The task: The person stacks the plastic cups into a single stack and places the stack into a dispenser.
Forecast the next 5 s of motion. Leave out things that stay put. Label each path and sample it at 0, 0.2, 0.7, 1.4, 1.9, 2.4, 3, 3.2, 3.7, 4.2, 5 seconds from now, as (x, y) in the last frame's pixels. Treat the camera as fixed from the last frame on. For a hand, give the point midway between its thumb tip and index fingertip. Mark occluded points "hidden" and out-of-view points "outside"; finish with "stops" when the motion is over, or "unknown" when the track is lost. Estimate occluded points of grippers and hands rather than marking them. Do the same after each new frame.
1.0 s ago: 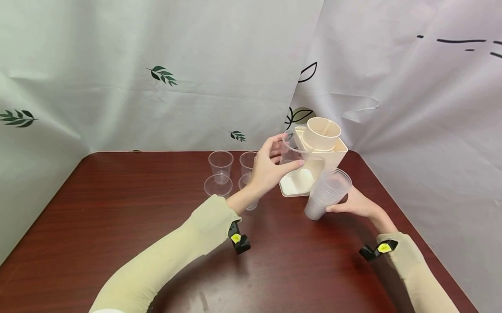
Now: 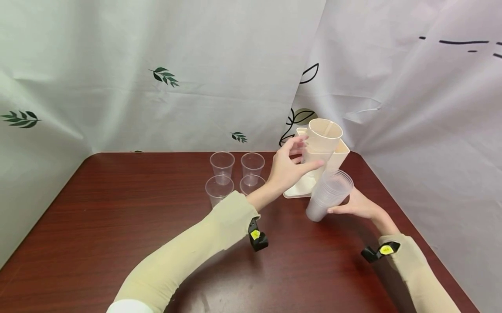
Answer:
clear plastic cup: (316, 152) (322, 153) (335, 155) (344, 160) (345, 168) (341, 176) (339, 181) (338, 183) (335, 187) stops
left hand: (314, 148) (321, 149) (329, 152) (339, 156) (341, 163) (338, 169) (338, 173) (337, 174) (336, 176) (337, 176) (331, 176)

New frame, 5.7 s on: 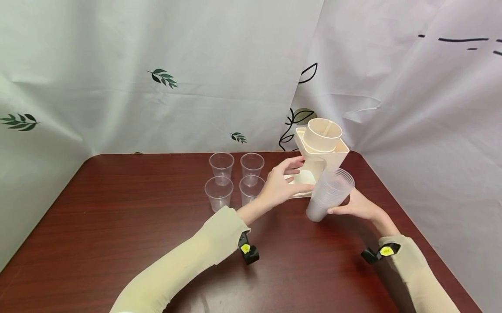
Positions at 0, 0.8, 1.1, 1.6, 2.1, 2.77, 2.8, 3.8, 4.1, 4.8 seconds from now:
left hand: (307, 172) (262, 162) (242, 159) (217, 162) (207, 174) (211, 187) (211, 187) (213, 193) (213, 192) (212, 178)

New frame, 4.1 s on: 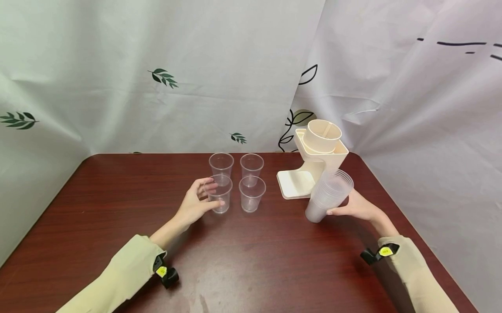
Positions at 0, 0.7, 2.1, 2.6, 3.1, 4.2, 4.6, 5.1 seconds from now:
clear plastic cup: (220, 194) (219, 184) (254, 170) (270, 167) (290, 168) (328, 161) (340, 158) (347, 162)
left hand: (212, 192) (212, 179) (250, 164) (267, 160) (290, 160) (326, 152) (336, 151) (343, 157)

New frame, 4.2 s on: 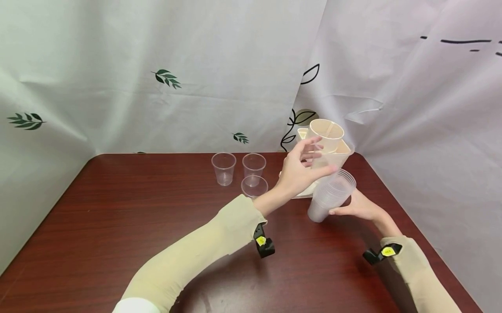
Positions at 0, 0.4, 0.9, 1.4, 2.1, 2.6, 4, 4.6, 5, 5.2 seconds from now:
clear plastic cup: (329, 160) (342, 157) (349, 161) (346, 173) (340, 184) (337, 187) (336, 188) (336, 188) hidden hidden
left hand: (327, 151) (337, 151) (344, 156) (342, 167) (339, 172) (337, 176) (330, 176) (304, 167) (278, 161) (269, 161)

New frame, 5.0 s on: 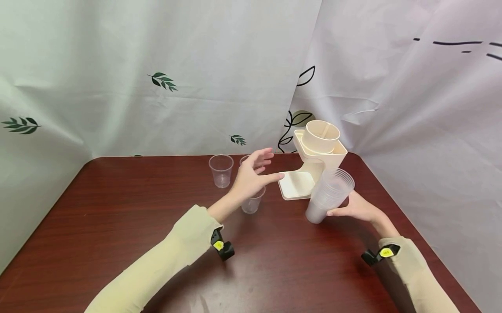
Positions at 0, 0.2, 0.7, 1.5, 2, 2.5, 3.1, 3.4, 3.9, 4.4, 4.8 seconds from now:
clear plastic cup: (221, 171) (221, 171) (221, 171) (221, 171) (221, 171) (221, 171) (222, 169) (221, 169) (220, 167) (219, 164) (221, 160)
left hand: (275, 162) (266, 162) (237, 170) (205, 170) (207, 167) (213, 166) (217, 165) (216, 164) (215, 161) (215, 158) (218, 153)

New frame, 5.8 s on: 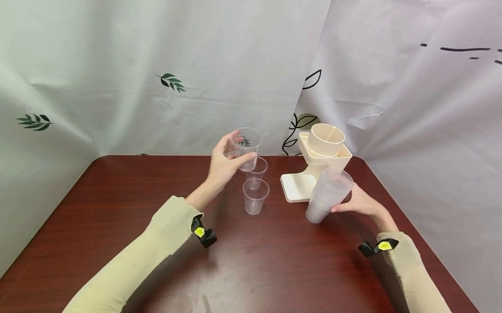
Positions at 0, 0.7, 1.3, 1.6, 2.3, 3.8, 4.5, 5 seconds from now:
clear plastic cup: (246, 150) (273, 149) (296, 149) (309, 147) (339, 152) (342, 175) (338, 184) (336, 188)
left hand: (243, 141) (273, 141) (294, 139) (307, 139) (334, 143) (341, 165) (337, 172) (335, 174)

